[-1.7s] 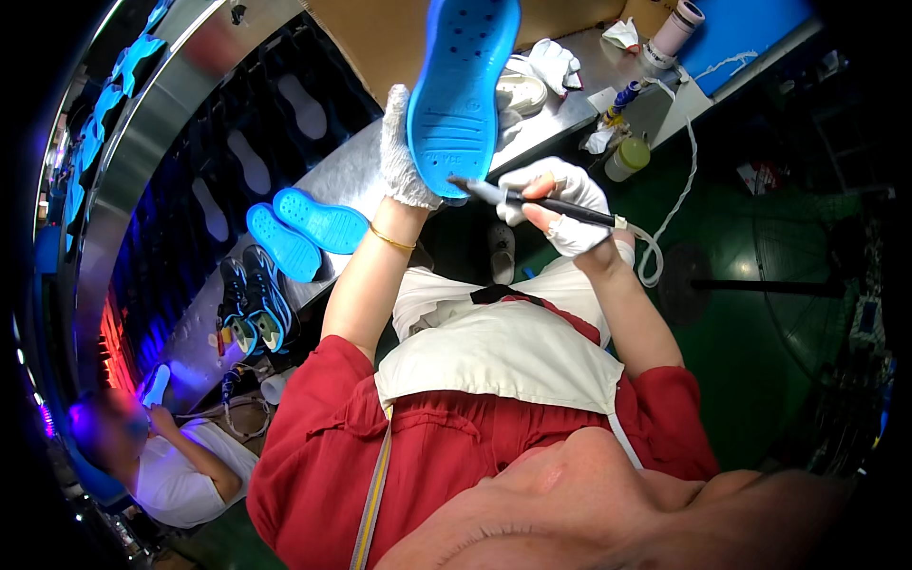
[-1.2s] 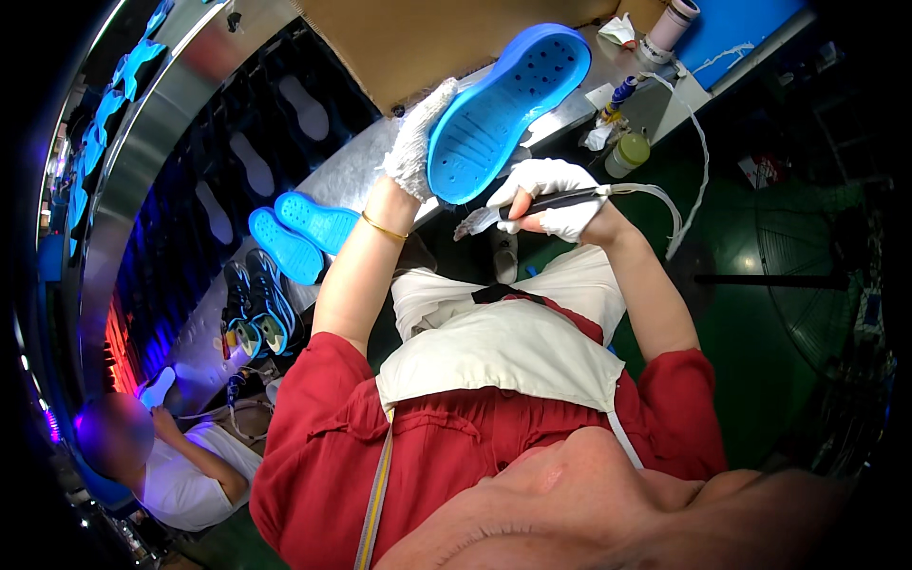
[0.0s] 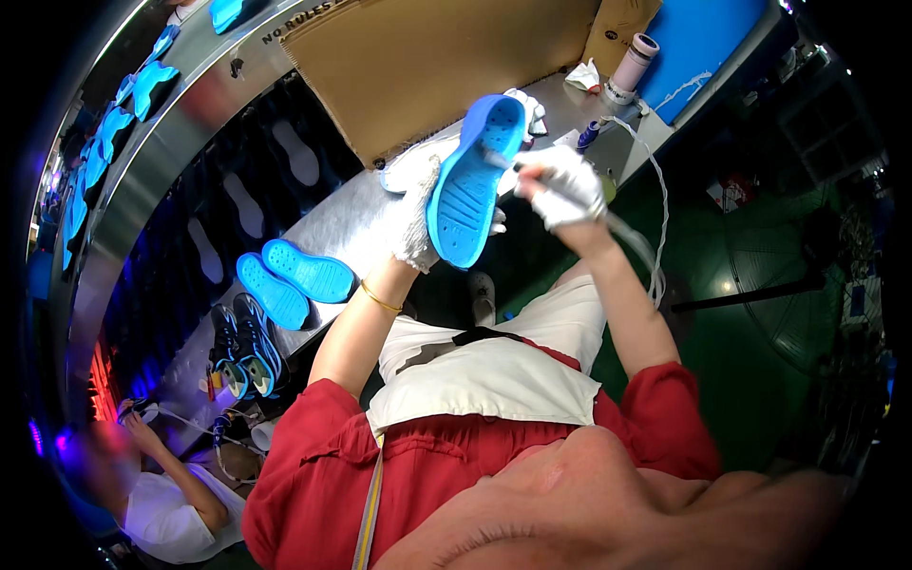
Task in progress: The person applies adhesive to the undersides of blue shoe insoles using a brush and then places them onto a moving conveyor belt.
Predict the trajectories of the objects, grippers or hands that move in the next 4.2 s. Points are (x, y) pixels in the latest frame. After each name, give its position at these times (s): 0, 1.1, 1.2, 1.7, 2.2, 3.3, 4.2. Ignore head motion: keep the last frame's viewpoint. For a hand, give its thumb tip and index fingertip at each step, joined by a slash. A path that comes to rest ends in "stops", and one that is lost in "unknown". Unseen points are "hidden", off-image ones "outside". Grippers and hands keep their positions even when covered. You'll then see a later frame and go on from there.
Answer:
black-handled glue brush: (534, 174) (556, 182) (564, 186) (540, 195) (541, 183) (489, 238) (508, 258)
blue shoe insole: (472, 182) outside outside outside stops
blue shoe insole: (231, 11) (231, 11) (231, 11) (241, 5) (278, 218) (447, 265) (440, 231)
left hand: (427, 161)/(481, 165) outside outside (272, 10)/(266, 2) (170, 162)/(207, 167) (387, 216)/(435, 203) (388, 218)/(467, 206)
right hand: (529, 181)/(529, 177) (536, 189)/(545, 181) (543, 194)/(551, 185) (525, 199)/(531, 184) (524, 186)/(530, 172) (459, 242)/(464, 223) (494, 262)/(496, 256)

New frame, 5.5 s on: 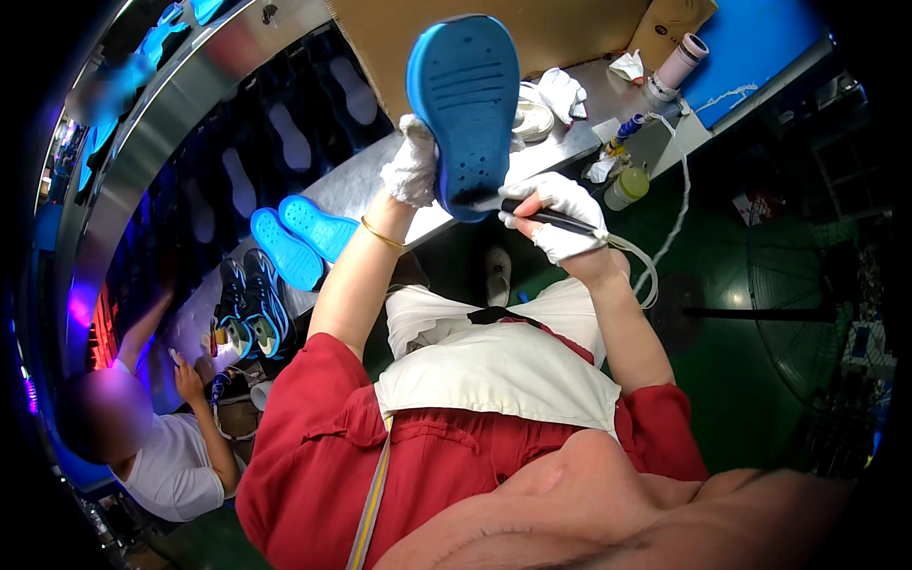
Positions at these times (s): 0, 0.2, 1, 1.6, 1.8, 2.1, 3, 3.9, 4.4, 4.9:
black-handled glue brush: (534, 212) (545, 219) (552, 183) (562, 185) (551, 174) (561, 201) (535, 248) (533, 246) (530, 230) (532, 260)
blue shoe insole: (467, 121) (498, 131) (492, 155) (450, 193) (483, 218) (497, 216) (482, 190) (487, 133) (469, 127) (471, 127)
left hand: (396, 126)/(494, 99) (444, 121)/(516, 115) (490, 105)/(509, 120) (422, 171)/(468, 164) (449, 190)/(497, 181) (455, 182)/(499, 173) (437, 166)/(494, 157) (434, 151)/(494, 135) (398, 149)/(473, 122) (406, 128)/(486, 117)
right hand: (515, 223)/(523, 215) (528, 237)/(532, 223) (537, 203)/(546, 199) (540, 181)/(548, 169) (519, 166)/(529, 157) (534, 196)/(540, 189) (512, 237)/(517, 226) (514, 239)/(514, 226) (515, 235)/(515, 230) (519, 262)/(521, 255)

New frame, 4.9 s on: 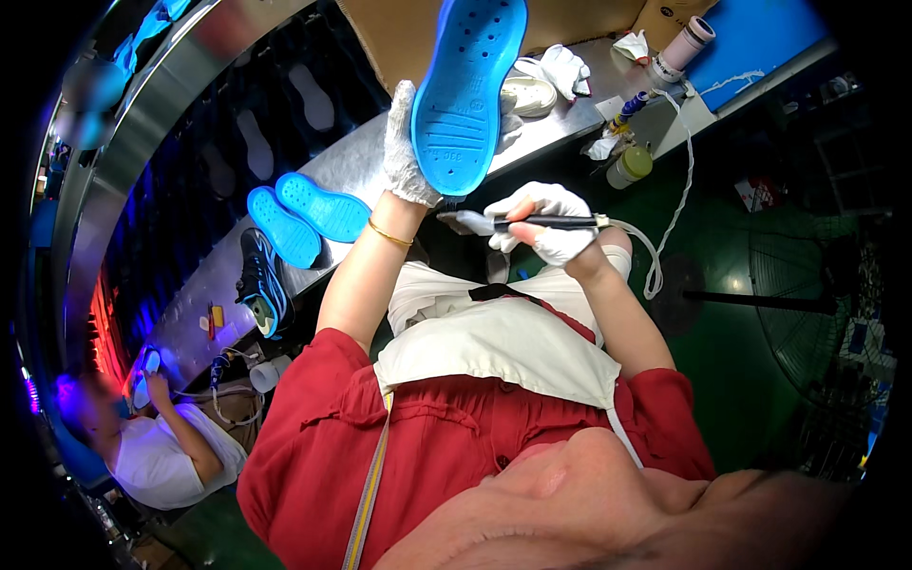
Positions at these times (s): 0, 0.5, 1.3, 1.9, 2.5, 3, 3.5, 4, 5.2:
black-handled glue brush: (527, 222) (537, 198) (567, 168) (582, 162) (592, 165) (616, 151) (602, 154) (602, 148) (520, 211)
blue shoe insole: (466, 88) (518, 128) (529, 135) (498, 132) (472, 102) outside outside hidden hidden
blue shoe insole: outside outside outside outside outside outside outside (352, 119) (470, 211)
left hand: (399, 86)/(483, 79) (478, 84)/(510, 103) (491, 102)/(524, 113) (453, 114)/(502, 111) (413, 87)/(484, 92) outside outside (256, 10)/(293, 8) (408, 155)/(467, 150)
right hand: (514, 225)/(516, 217) (520, 216)/(522, 205) (551, 178)/(553, 168) (559, 166)/(563, 160) (576, 161)/(579, 158) (593, 160)/(609, 153) (575, 155)/(587, 139) (586, 143)/(595, 132) (493, 209)/(505, 196)

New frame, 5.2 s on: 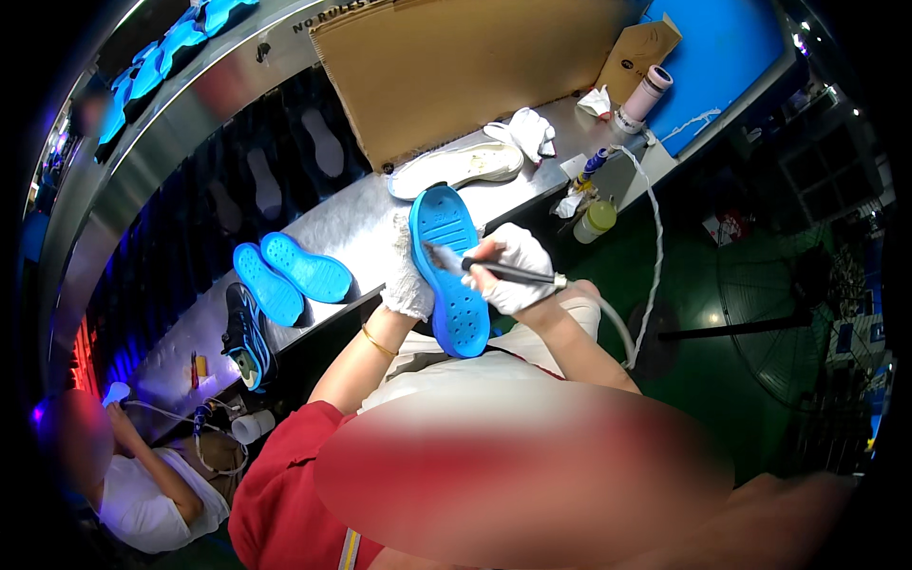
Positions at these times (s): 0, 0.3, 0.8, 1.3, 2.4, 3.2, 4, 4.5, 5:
black-handled glue brush: (496, 269) (497, 300) (501, 274) (506, 249) (506, 250) (528, 216) (495, 248) (504, 261) (521, 246)
blue shoe insole: (450, 271) (449, 290) (449, 218) (405, 180) (459, 194) (400, 213) (465, 239) (442, 212) (455, 181)
left hand: (394, 218)/(447, 213) (398, 229)/(468, 237) (403, 208)/(475, 200) (346, 187)/(443, 153) (458, 150)/(471, 168) (376, 176)/(435, 185) (424, 202)/(474, 202) (396, 182)/(453, 175) (397, 184)/(467, 170)
right hand: (472, 268)/(482, 255) (477, 301)/(487, 289) (484, 278)/(490, 268) (497, 255)/(500, 240) (498, 266)/(498, 257) (514, 219)/(522, 207) (484, 243)/(489, 226) (484, 273)/(485, 251) (502, 247)/(507, 238)

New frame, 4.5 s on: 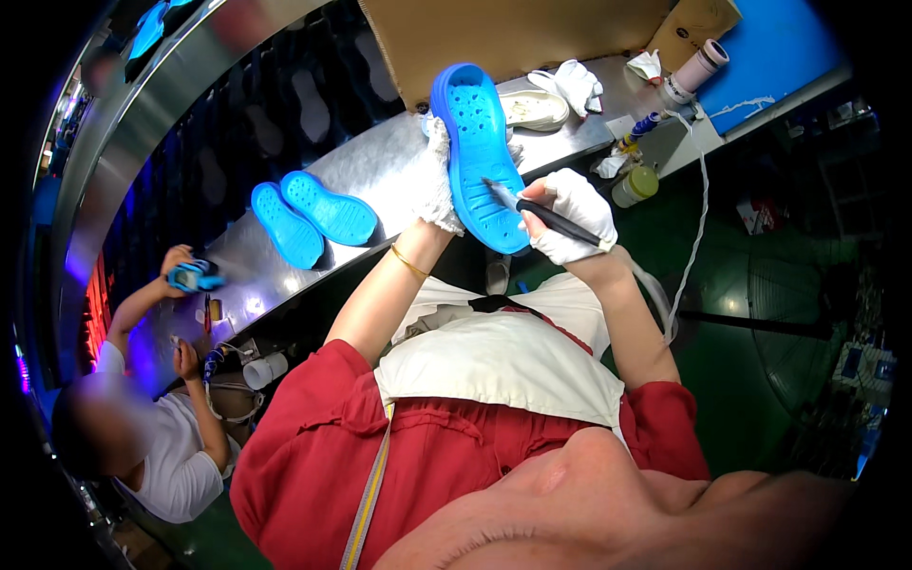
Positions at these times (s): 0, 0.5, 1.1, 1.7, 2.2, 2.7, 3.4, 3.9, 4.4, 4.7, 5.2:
black-handled glue brush: (544, 217) (564, 202) (556, 197) (552, 210) (560, 200) (570, 179) (575, 191) (618, 159) (671, 179) (655, 179) (623, 168)
blue shoe insole: (480, 157) (498, 125) (482, 100) (496, 103) (529, 151) (536, 157) (501, 128) (494, 77) outside outside hidden
left hand: (431, 121)/(493, 119) (433, 123)/(511, 114) (413, 112)/(493, 93) (428, 88)/(507, 91) (503, 110)/(527, 120) (511, 120)/(533, 130) (456, 92)/(508, 106) (435, 46)/(500, 65) outside outside unknown
right hand: (521, 227)/(525, 203) (543, 201)/(550, 192) (537, 205)/(536, 201) (531, 221)/(541, 213) (537, 221)/(543, 211) (557, 185)/(558, 177) (559, 188)/(562, 187) (598, 160)/(607, 157) (651, 181)/(667, 174) (633, 177)/(647, 169) (605, 164)/(616, 151)

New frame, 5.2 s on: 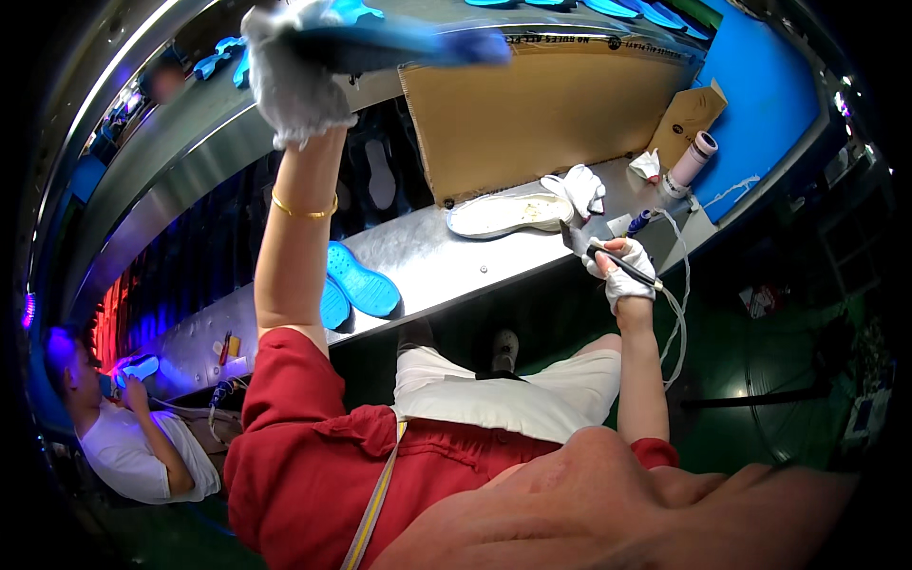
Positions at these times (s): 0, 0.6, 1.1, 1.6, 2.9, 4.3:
black-handled glue brush: (613, 258) (564, 283) (549, 286) (544, 335) (554, 288) (582, 257)
blue shoe insole: (392, 44) (485, 314) (505, 307) (495, 319) (482, 206) (499, 184)
left hand: (282, 32)/(309, 22) (449, 249)/(514, 260) (462, 249)/(509, 252) (452, 253)/(523, 272) (410, 208)/(516, 190) (452, 159)/(491, 169)
right hand: (598, 255)/(608, 243) (544, 283)/(552, 277) (534, 280)/(543, 267) (520, 335)/(530, 326) (549, 290)/(555, 284) (567, 264)/(574, 258)

